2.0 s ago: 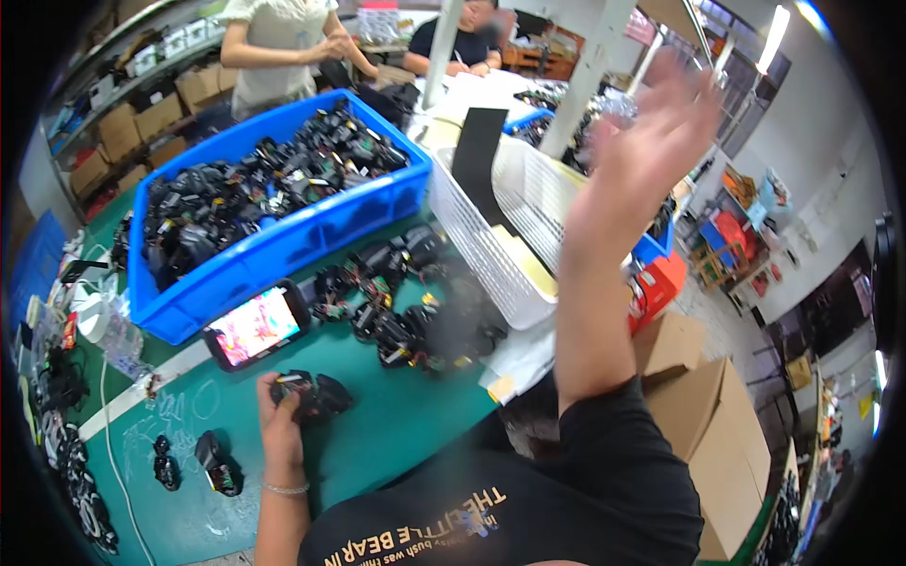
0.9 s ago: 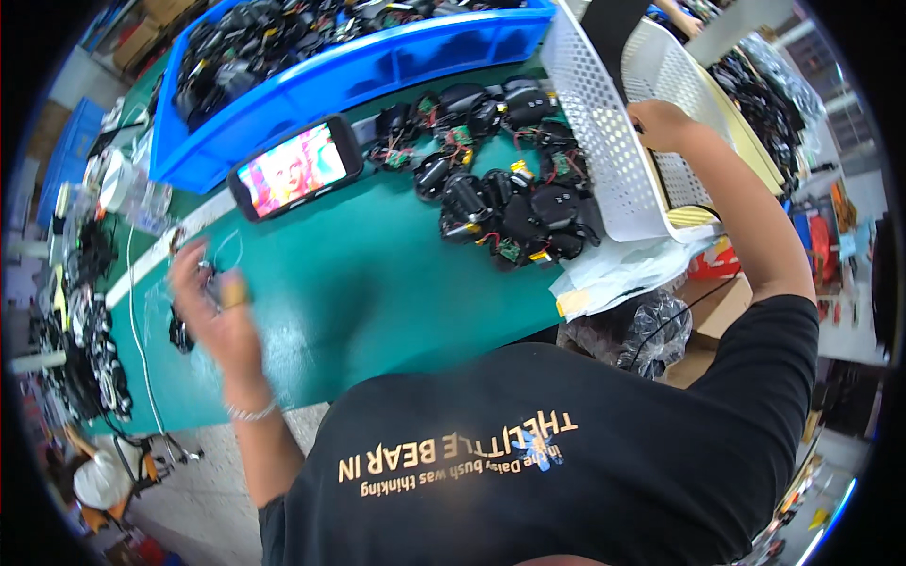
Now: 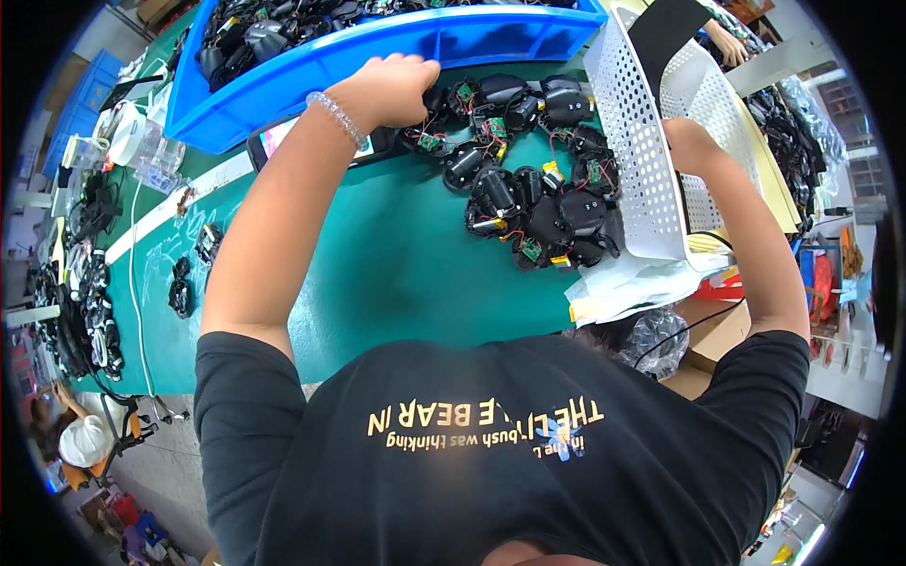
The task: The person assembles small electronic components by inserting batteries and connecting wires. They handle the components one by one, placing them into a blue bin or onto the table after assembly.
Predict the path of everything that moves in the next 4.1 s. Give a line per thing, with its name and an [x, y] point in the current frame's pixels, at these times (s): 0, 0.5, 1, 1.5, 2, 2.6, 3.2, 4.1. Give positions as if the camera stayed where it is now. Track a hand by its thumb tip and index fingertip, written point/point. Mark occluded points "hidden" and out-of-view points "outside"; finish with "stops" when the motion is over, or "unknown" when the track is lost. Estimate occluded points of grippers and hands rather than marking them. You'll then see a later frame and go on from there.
black plastic housing with battery: [422, 125] [440, 111] [442, 111] [436, 110] [440, 110] [415, 212] [359, 270] [371, 262]
black foam strip: hidden hidden hidden hidden [674, 84] [573, 154] [359, 234] [358, 256]
left hand: [410, 101]/[425, 82] [441, 153]/[443, 143] [459, 157]/[459, 128] [465, 153]/[473, 138] [462, 104]/[464, 99] [419, 206]/[415, 190] [343, 242]/[292, 206] [349, 267]/[358, 237]
right hand: [668, 144]/[666, 141] [675, 137]/[673, 137] [675, 115]/[677, 102] [678, 104]/[672, 96] [688, 85]/[678, 81] [583, 148]/[556, 103] [359, 243]/[358, 210] [353, 264]/[360, 252]

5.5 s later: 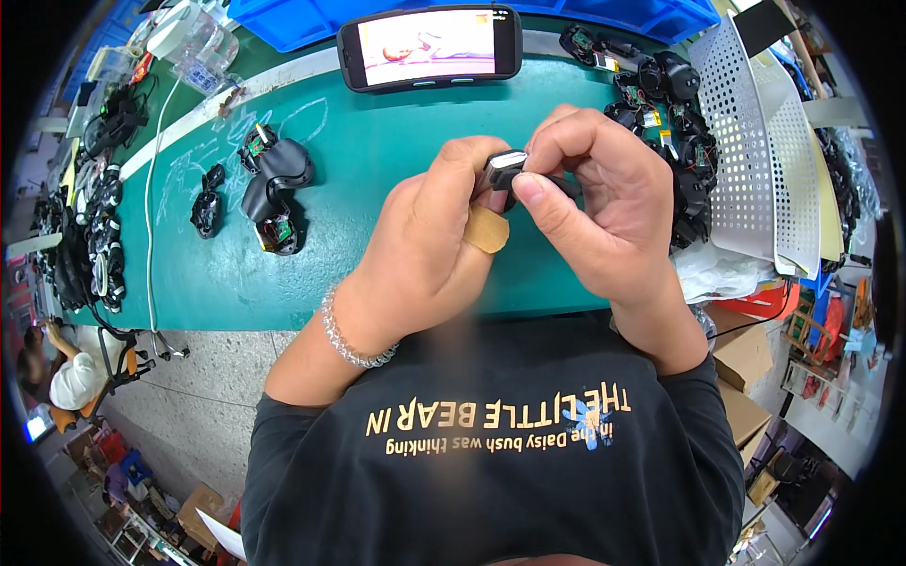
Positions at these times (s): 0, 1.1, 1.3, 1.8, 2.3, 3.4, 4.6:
black plastic housing with battery: [498, 195] [522, 199] [520, 216] [509, 263] [501, 232] [507, 216] [484, 148]
black foam strip: [512, 175] [525, 224] [522, 271] [532, 221] [565, 144] hidden hidden
left hand: [484, 203]/[502, 154] [491, 218]/[517, 216] [474, 261]/[515, 253] [486, 240]/[508, 211] [504, 220]/[520, 176] [489, 181]/[514, 148] [497, 152]/[498, 123]
right hand: [521, 185]/[537, 173] [536, 221]/[549, 196] [541, 280]/[549, 234] [516, 247]/[542, 210] [540, 156]/[544, 143] [571, 158]/[558, 139] [496, 129]/[515, 110]

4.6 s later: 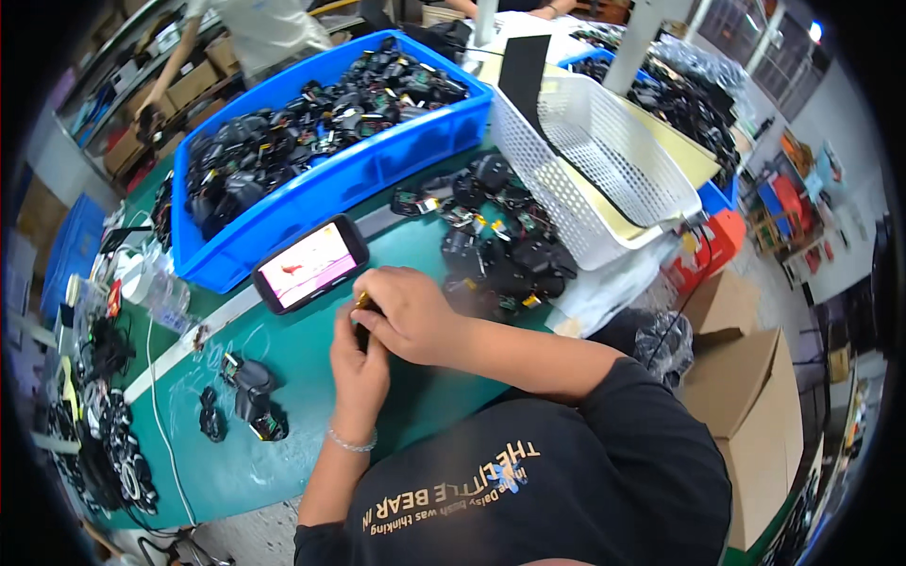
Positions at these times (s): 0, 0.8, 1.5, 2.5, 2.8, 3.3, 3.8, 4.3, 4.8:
black plastic housing with battery: [365, 323] [399, 317] [393, 322] [409, 321] [408, 320] [412, 323] [411, 328] [424, 332] [423, 332]
left hand: [378, 320]/[371, 300] [377, 315]/[369, 297] [376, 321]/[370, 305] [380, 326]/[379, 308] [374, 321]/[375, 306] [382, 324]/[382, 310] [385, 330]/[382, 315] [384, 325]/[389, 315] [394, 327]/[396, 318]
right hand: [361, 310]/[368, 292] [378, 310]/[382, 297] [382, 315]/[378, 298] [386, 308]/[391, 298] [390, 304]/[393, 295] [393, 308]/[396, 298] [393, 312]/[395, 304] [393, 313]/[405, 308] [408, 316]/[406, 303]

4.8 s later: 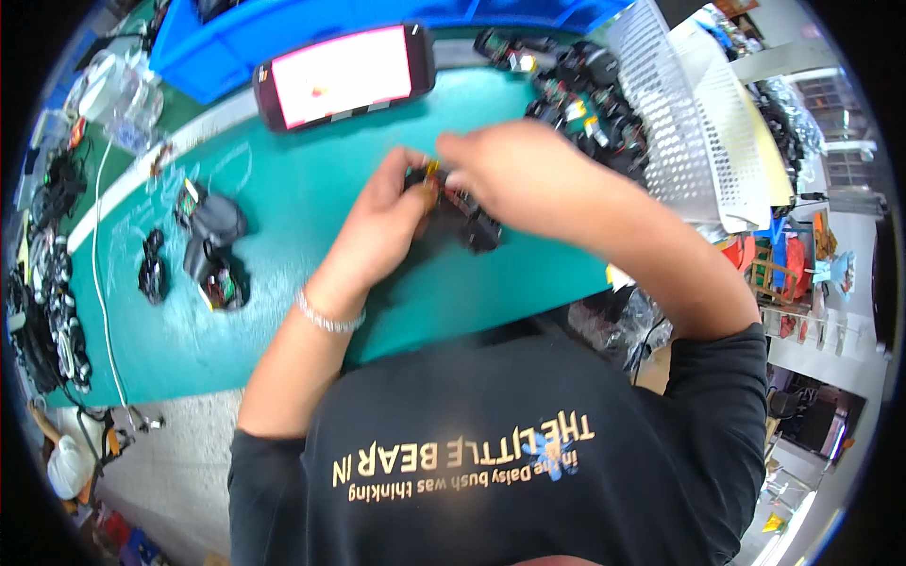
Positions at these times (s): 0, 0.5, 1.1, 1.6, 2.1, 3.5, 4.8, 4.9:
black plastic housing with battery: [215, 275] [215, 275] [215, 275] [215, 275] [215, 275] [234, 272] hidden hidden
black plastic housing with battery: [456, 205] [458, 215] [475, 231] [498, 255] [445, 279] [289, 242] stops
black foam strip: hidden hidden [493, 218] [493, 249] hidden hidden hidden hidden
left hand: [434, 188]/[438, 178] [437, 201]/[437, 184] [446, 247]/[463, 199] [451, 278]/[475, 235] [417, 286]/[417, 244] [202, 243]/[199, 228] [272, 185]/[270, 160] [295, 172]/[295, 147]
right hand: [460, 181]/[461, 163] [456, 203]/[466, 184] [484, 242]/[471, 222] [480, 288]/[478, 238] [426, 280]/[421, 254] [693, 136]/[683, 96] [636, 98]/[635, 78] [635, 97]/[636, 81]

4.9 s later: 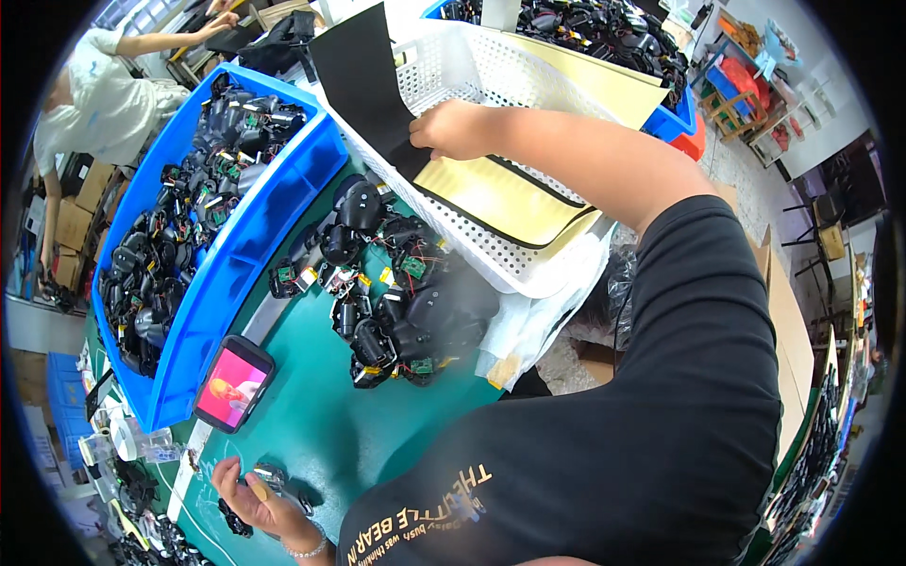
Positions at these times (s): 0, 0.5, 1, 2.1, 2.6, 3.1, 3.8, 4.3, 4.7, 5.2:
black plastic housing with battery: [294, 272] [294, 272] [294, 272] [305, 249] [304, 328] [338, 370] [322, 398] [343, 496] [334, 499] [344, 506]
black foam strip: hidden hidden hidden [500, 206] [464, 331] [453, 357] [438, 377] [337, 472] [327, 485] [328, 487]
left hand: [247, 475]/[237, 465] [261, 437]/[250, 430] [276, 439]/[263, 435] [306, 265]/[285, 242] [320, 349]/[308, 349] [331, 365]/[329, 343] [329, 355]/[320, 344] [314, 460]/[287, 450] [341, 477]/[305, 484] [341, 481]/[311, 496]
right hand: [438, 160]/[427, 145] [431, 175]/[423, 171] [406, 163]/[403, 150] [522, 210]/[477, 178] [466, 339]/[457, 319] [455, 366]/[447, 346] [437, 385]/[435, 367] [337, 480]/[334, 463] [324, 498]/[323, 486] [328, 495]/[323, 486]

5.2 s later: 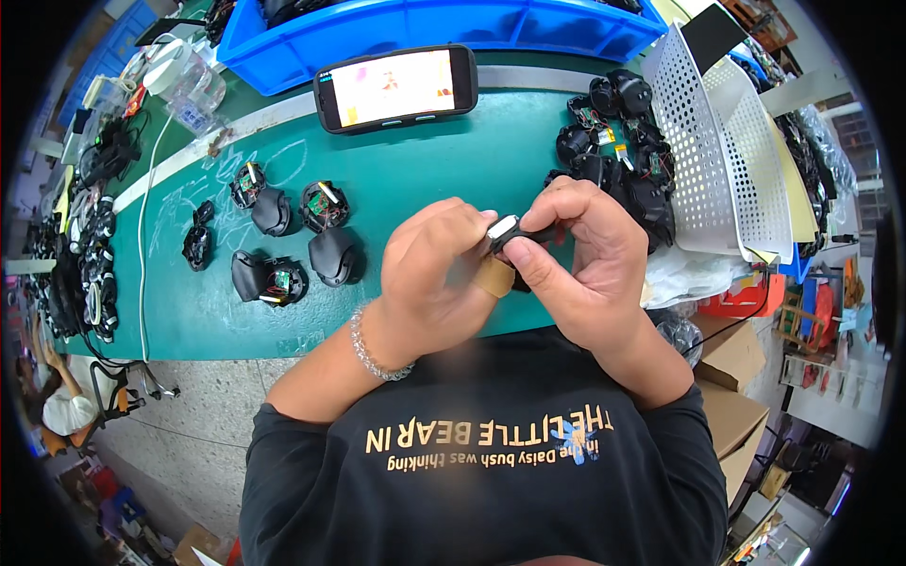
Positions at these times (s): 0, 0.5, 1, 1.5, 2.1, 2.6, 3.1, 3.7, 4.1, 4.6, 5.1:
black plastic housing with battery: [515, 273] [525, 277] [514, 288] [478, 311] [525, 280] [536, 250] [512, 213] [502, 197] [484, 204] [483, 214] [476, 225]
black foam strip: [521, 235] [528, 235] [523, 240] [513, 302] [551, 234] [586, 157] [601, 167] hidden hidden hidden hidden
left hand: [507, 249]/[495, 226] [500, 258]/[500, 227] [490, 241]/[499, 229] [480, 276]/[508, 276] [510, 247]/[508, 222] [533, 246]/[546, 230] [525, 201]/[510, 184] [502, 202]/[490, 191] [504, 175]/[480, 174] [498, 190]/[483, 178] [499, 194]/[490, 182]
right hand: [511, 245]/[528, 227] [513, 250]/[527, 219] [540, 247]/[552, 227] [527, 296]/[544, 273] [525, 249]/[537, 228] [572, 179]/[567, 162] [574, 164]/[585, 153] [547, 128]/[543, 134] [488, 170]/[524, 146] [505, 165]/[520, 154] [509, 187]/[504, 171]

